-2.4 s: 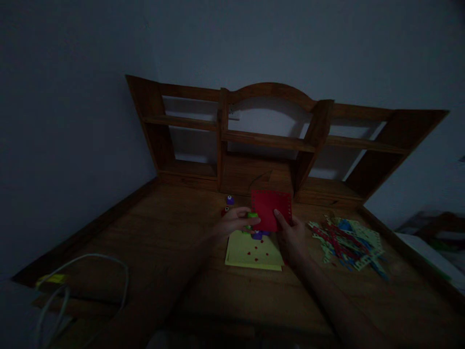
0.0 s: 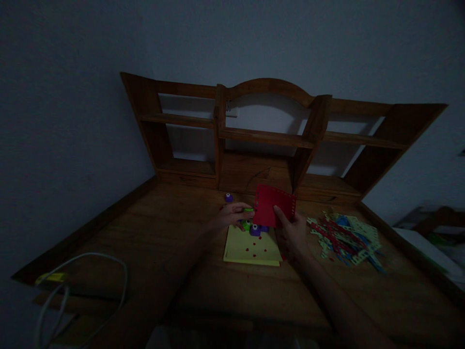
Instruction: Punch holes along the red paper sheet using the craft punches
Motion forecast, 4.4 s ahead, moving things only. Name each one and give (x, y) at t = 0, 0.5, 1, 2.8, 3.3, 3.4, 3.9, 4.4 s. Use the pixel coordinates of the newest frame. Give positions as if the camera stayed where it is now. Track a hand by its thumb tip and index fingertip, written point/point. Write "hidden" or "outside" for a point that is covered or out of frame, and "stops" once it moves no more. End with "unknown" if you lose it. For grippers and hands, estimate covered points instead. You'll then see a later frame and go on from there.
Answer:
red paper sheet: (274, 207) (272, 208) (271, 207) (293, 202) (287, 202) (286, 202) (282, 203) (281, 203)
green craft punch: (248, 210) (247, 210) (245, 208) hidden hidden hidden (217, 205) (217, 205)
purple craft punch: (228, 198) (228, 198) (228, 198) (229, 196) (236, 184) (236, 184) (245, 197) (244, 199)
left hand: (255, 215)/(254, 212) (253, 213)/(253, 210) (251, 210)/(252, 208) (229, 200)/(228, 193) (236, 185)/(235, 180) (234, 186)/(236, 181) (242, 195)/(240, 185) (249, 201)/(251, 195)
right hand: (277, 209)/(276, 210) (275, 211)/(273, 212) (275, 211)/(273, 210) (296, 205)/(294, 207) (292, 206)/(288, 204) unknown

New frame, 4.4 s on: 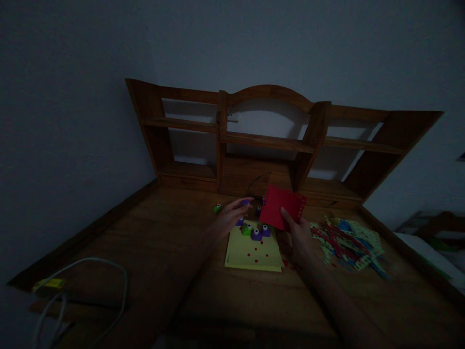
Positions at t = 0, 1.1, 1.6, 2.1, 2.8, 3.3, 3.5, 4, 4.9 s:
purple craft punch: (246, 204) (255, 212) (255, 214) (256, 217) (256, 219) (254, 217) (252, 217) (256, 221) (257, 221)
left hand: (250, 205)/(253, 199) (257, 216)/(256, 210) (258, 220)/(256, 214) (262, 224)/(259, 220) (261, 226)/(259, 221) (262, 224)/(257, 221) (260, 223)/(255, 219) (264, 230)/(259, 224) (264, 229)/(261, 225)
right hand: (284, 211)/(282, 210) (284, 211)/(281, 208) (281, 212)/(279, 210) (279, 213)/(276, 215) (280, 213)/(277, 216) (277, 215)/(274, 216) (276, 215)/(273, 216) (278, 214)/(278, 217) unknown

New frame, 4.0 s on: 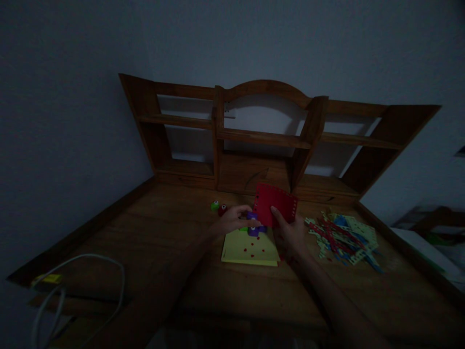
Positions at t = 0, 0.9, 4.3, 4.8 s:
red paper sheet: (275, 206) hidden (268, 198) (266, 199)
purple craft punch: (252, 216) (252, 217) hidden (247, 202)

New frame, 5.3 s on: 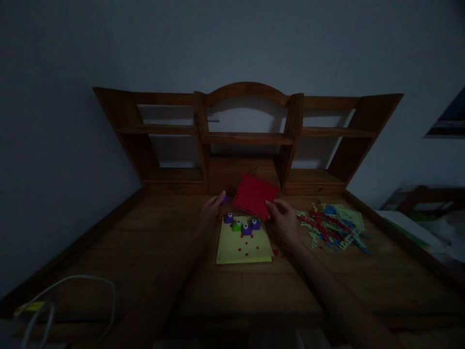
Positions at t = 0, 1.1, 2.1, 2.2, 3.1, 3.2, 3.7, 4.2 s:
red paper sheet: (255, 196) hidden hidden (291, 189) (273, 189) (273, 189) (263, 191) (261, 193)
purple craft punch: (225, 200) (233, 211) hidden hidden hidden hidden hidden hidden
red craft punch: hidden (262, 208) (266, 208) (263, 207) (231, 198) (232, 199) (242, 209) (240, 209)
left hand: (223, 195)/(224, 205) (230, 202)/(232, 204) (272, 213)/(268, 208) unknown

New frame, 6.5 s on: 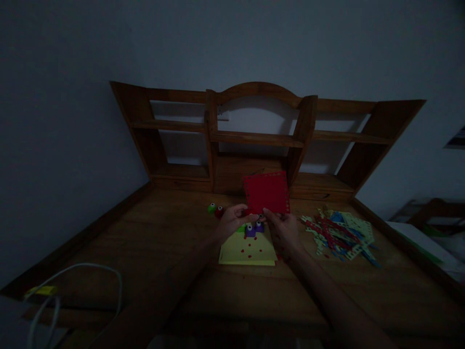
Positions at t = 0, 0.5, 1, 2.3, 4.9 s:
red paper sheet: hidden (271, 192) (267, 192) (273, 189) (256, 203)
red craft punch: (248, 212) (249, 209) (250, 214) (250, 217) (223, 202)
left hand: (258, 218)/(256, 212) (255, 214)/(254, 208) (257, 227)/(256, 210) (255, 228)/(253, 216) (223, 192)/(228, 205)

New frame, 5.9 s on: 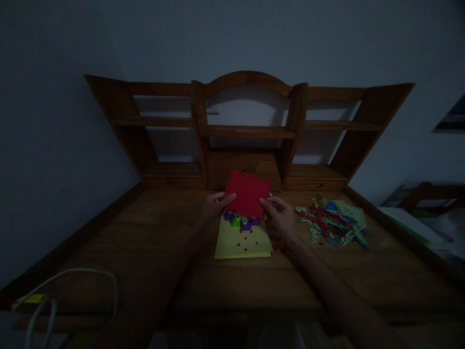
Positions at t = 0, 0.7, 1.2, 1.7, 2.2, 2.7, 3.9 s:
red paper sheet: (247, 194) (240, 186) (238, 185) (238, 185) (240, 185) (247, 185) (248, 183)
right hand: (263, 200)/(264, 205) (260, 204)/(259, 205) (271, 196)/(266, 201) (254, 208)/(256, 206) (259, 204)/(257, 206) (268, 198)/(266, 200) (267, 198)/(266, 201)

